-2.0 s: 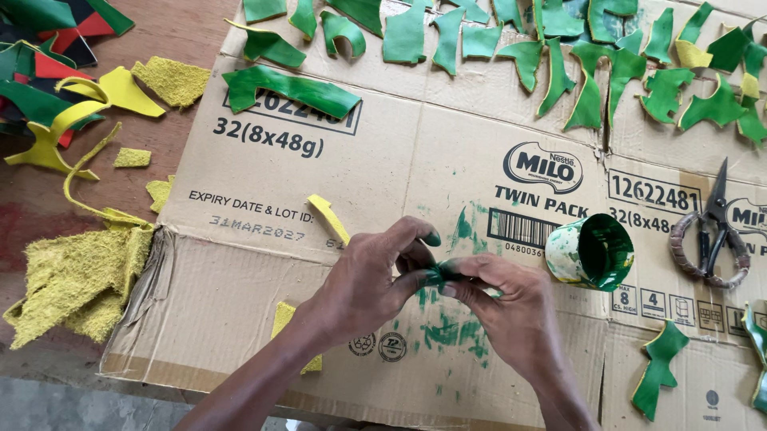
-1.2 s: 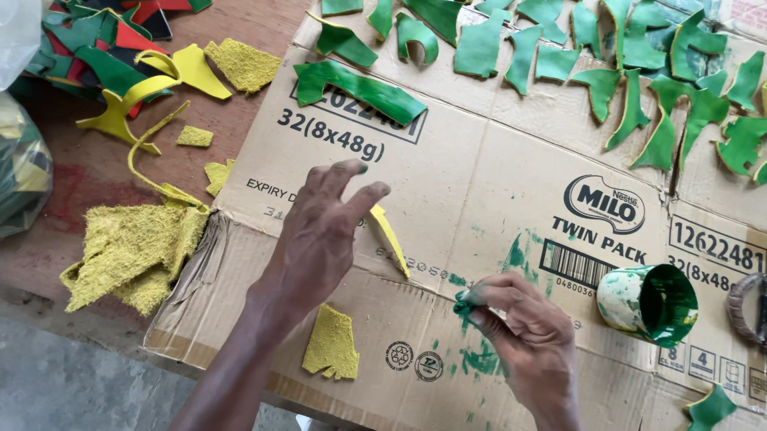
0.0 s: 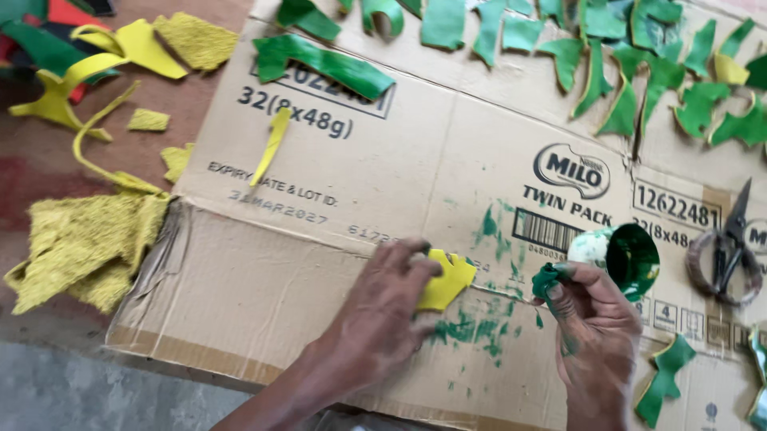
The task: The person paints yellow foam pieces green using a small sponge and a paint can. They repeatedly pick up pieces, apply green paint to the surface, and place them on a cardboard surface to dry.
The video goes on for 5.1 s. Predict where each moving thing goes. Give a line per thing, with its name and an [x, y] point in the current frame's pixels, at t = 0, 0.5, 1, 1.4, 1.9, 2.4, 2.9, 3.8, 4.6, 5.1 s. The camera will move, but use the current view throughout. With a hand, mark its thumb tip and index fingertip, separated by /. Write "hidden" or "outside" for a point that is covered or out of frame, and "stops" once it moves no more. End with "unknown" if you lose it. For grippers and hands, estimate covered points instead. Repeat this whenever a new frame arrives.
small green paint-soaked sponge: [546, 283] [526, 290] [540, 303] [527, 310] [533, 315] [624, 311] [572, 292] [498, 265] [487, 262] [652, 265]
notched yellow foam piece, painted green: [446, 280] [451, 283] [455, 285] [475, 274] [468, 286] [439, 253] [474, 278] [482, 269] stops
left hand: [421, 311]/[435, 263] [509, 279]/[510, 217] [468, 218]/[485, 196] [499, 323]/[509, 259] [497, 235]/[495, 181] [511, 308]/[516, 235] [468, 313]/[482, 260] [459, 295]/[467, 260] [456, 296]/[461, 262] [452, 296]/[459, 265]
right hand: [551, 285]/[558, 266] [539, 297]/[529, 276] [563, 321]/[554, 293] [538, 318]/[537, 290] [544, 328]/[540, 301] [622, 321]/[632, 308] [640, 269]/[631, 261] [503, 281]/[508, 270] [497, 274]/[499, 263] [668, 277]/[672, 265]

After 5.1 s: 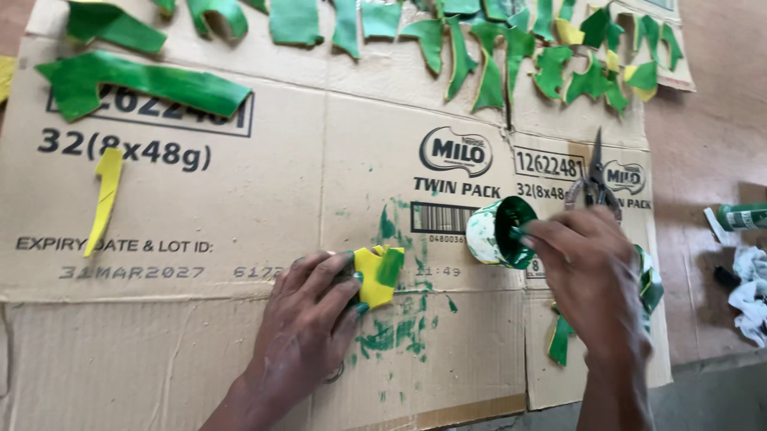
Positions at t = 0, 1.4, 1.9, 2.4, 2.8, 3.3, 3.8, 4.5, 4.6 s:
small green paint-soaked sponge: [519, 233] [387, 274] [390, 260] [361, 266] [366, 296] [381, 312] [367, 313] [384, 228] [393, 212]
notched yellow foam piece, painted green: [378, 275] [375, 278] [375, 280] [369, 292] [374, 269] [377, 270] [374, 269] stops
left hand: [355, 314]/[354, 281] [356, 318]/[332, 260] [359, 322]/[334, 260] [360, 320]/[334, 261] [356, 321]/[333, 258] [320, 277]/[353, 242] [343, 267]/[355, 243] stops
right hand: [532, 242]/[533, 230] [395, 280]/[394, 275] [399, 264]/[399, 255] [372, 269]/[367, 257] [380, 296]/[371, 282] [374, 302]/[375, 292] [382, 320]/[378, 304] [389, 230]/[390, 219] [398, 218]/[400, 208]

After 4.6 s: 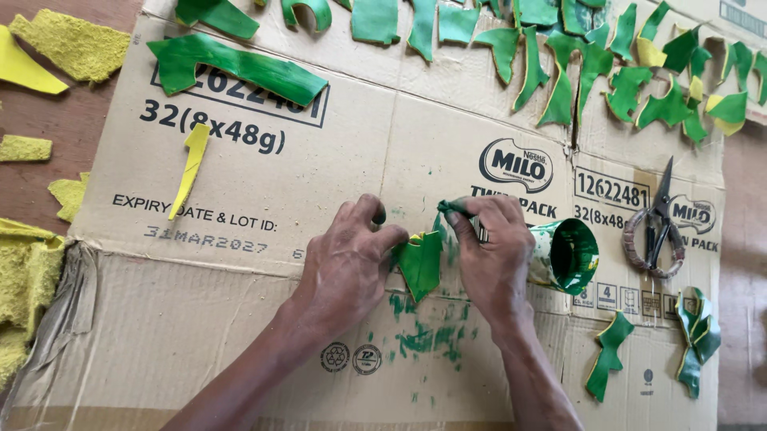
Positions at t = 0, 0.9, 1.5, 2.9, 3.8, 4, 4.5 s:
small green paint-soaked sponge: [451, 210] [407, 288] [416, 384] [417, 238] [189, 279] [189, 263] [207, 235]
notched yellow foam piece, painted green: [419, 263] [418, 251] [422, 255] [331, 25] stops
rough-backed yellow foam piece: [72, 46] [72, 46] [72, 46] [72, 46] [72, 46] [72, 46] [78, 27]
smooth pointed yellow foam piece: [24, 66] [24, 66] [24, 66] [24, 66] [24, 66] [24, 66] outside
left hand: [391, 255]/[405, 240] [385, 249]/[403, 230] [383, 243]/[397, 231] [334, 154]/[341, 88] outside outside [67, 71]/outside
right hand: [454, 217]/[458, 207] [417, 285]/[417, 272] [421, 387]/[422, 373] [418, 249]/[427, 226] [204, 283]/[181, 264] [203, 268]/[181, 249] [217, 240]/[203, 221]

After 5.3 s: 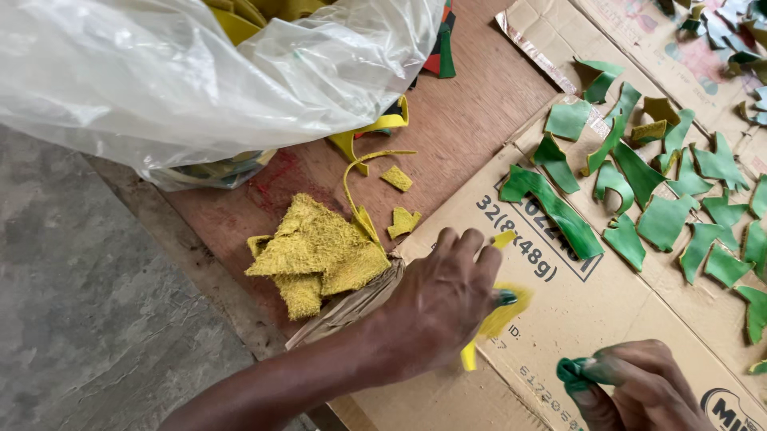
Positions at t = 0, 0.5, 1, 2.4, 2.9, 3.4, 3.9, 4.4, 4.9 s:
small green paint-soaked sponge: [573, 374] [501, 376] [399, 367] [549, 386] outside outside outside outside outside
rough-backed yellow foam piece: [503, 311] [510, 332] stops
smooth pointed yellow foam piece: [469, 353] outside stops
clear plastic bag of yellow foam scraps: [222, 72] [209, 90] [328, 192] [337, 230] stops
bunch of yellow foam scraps: [264, 14] [287, 42] [355, 200] [451, 228] [493, 356] [462, 304] [449, 314] [454, 309] [459, 308]
triangular green foam piece: hidden hidden hidden [427, 215] [534, 415] [513, 348] [552, 419] [580, 420] outside
left hand: [507, 288]/[484, 261] [305, 149]/[313, 124] [362, 357]/[336, 286] [401, 249]/[438, 201] [521, 424]/[558, 395] [476, 377]/[530, 332] [516, 427]/[558, 398] [537, 409]/[563, 392] outside
right hand: [574, 371]/[597, 358] [509, 376]/[521, 362] [406, 367]/[415, 352] [551, 388]/[572, 369] outside outside outside outside outside

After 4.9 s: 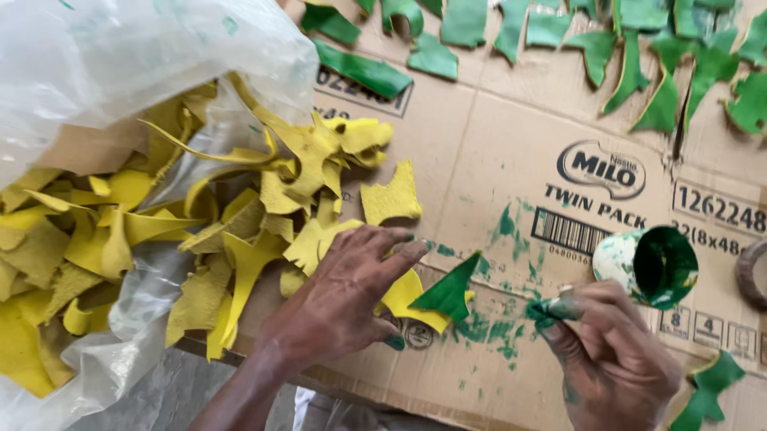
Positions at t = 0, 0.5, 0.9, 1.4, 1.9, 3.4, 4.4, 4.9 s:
small green paint-soaked sponge: [542, 312] [580, 343] [637, 404] [630, 399] [595, 366] [522, 333] [549, 339] [592, 333]
rough-backed yellow foam piece: [392, 198] [392, 198] [392, 198] [392, 198] [392, 198] [423, 231] [386, 181] [386, 181]
smooth pointed yellow foam piece: [410, 298] [410, 298] [410, 298] [410, 298] [410, 298] [410, 298] [440, 291] [488, 242]
triangular green foam piece: [449, 291] [546, 323] [715, 370] [720, 387] [702, 415] stops
left hand: [398, 335]/[420, 247] [518, 324]/[537, 303] [680, 422]/[696, 398] outside/[716, 423] [503, 367]/[544, 329] [402, 320]/[418, 269] [417, 297]/[420, 277] [470, 308]/[490, 256]
right hand: [541, 314]/[560, 297] [573, 352]/[605, 336] [624, 407]/[672, 389] [628, 403]/[665, 388] [583, 366]/[622, 351] [520, 337]/[537, 315] [545, 341]/[568, 324] [588, 335]/[615, 318]

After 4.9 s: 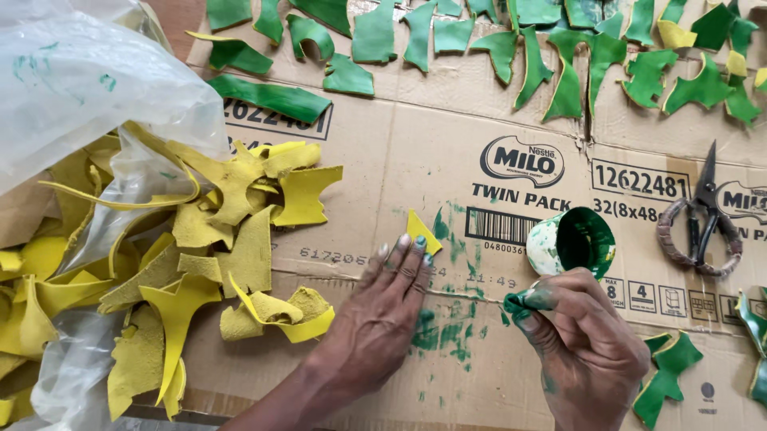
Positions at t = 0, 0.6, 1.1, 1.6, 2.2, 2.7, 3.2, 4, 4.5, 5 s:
small green paint-soaked sponge: [518, 305] [505, 298] [527, 296] [513, 300] [506, 300] [503, 296] [489, 296] [463, 244] [441, 243] [501, 229]
smooth pointed yellow foam piece: [421, 235] [419, 248] [417, 260] [424, 255] [422, 263] [422, 247] [411, 252] [419, 251] [415, 255] hidden
left hand: [414, 302]/[424, 248] [487, 217]/[463, 150] [439, 166]/[433, 126] [422, 218]/[419, 207] [420, 222]/[415, 220] [408, 285]/[410, 245] [422, 340]/[402, 280] [429, 359]/[425, 292] [415, 319]/[402, 261] [464, 271]/[455, 210]
right hand: [516, 308]/[535, 288] [502, 305]/[517, 287] [522, 300]/[538, 279] [510, 306]/[526, 286] [504, 307]/[521, 286] [503, 303]/[519, 282] [490, 301]/[503, 279] [471, 258]/[472, 239] [447, 246]/[445, 234] [510, 240]/[514, 221]

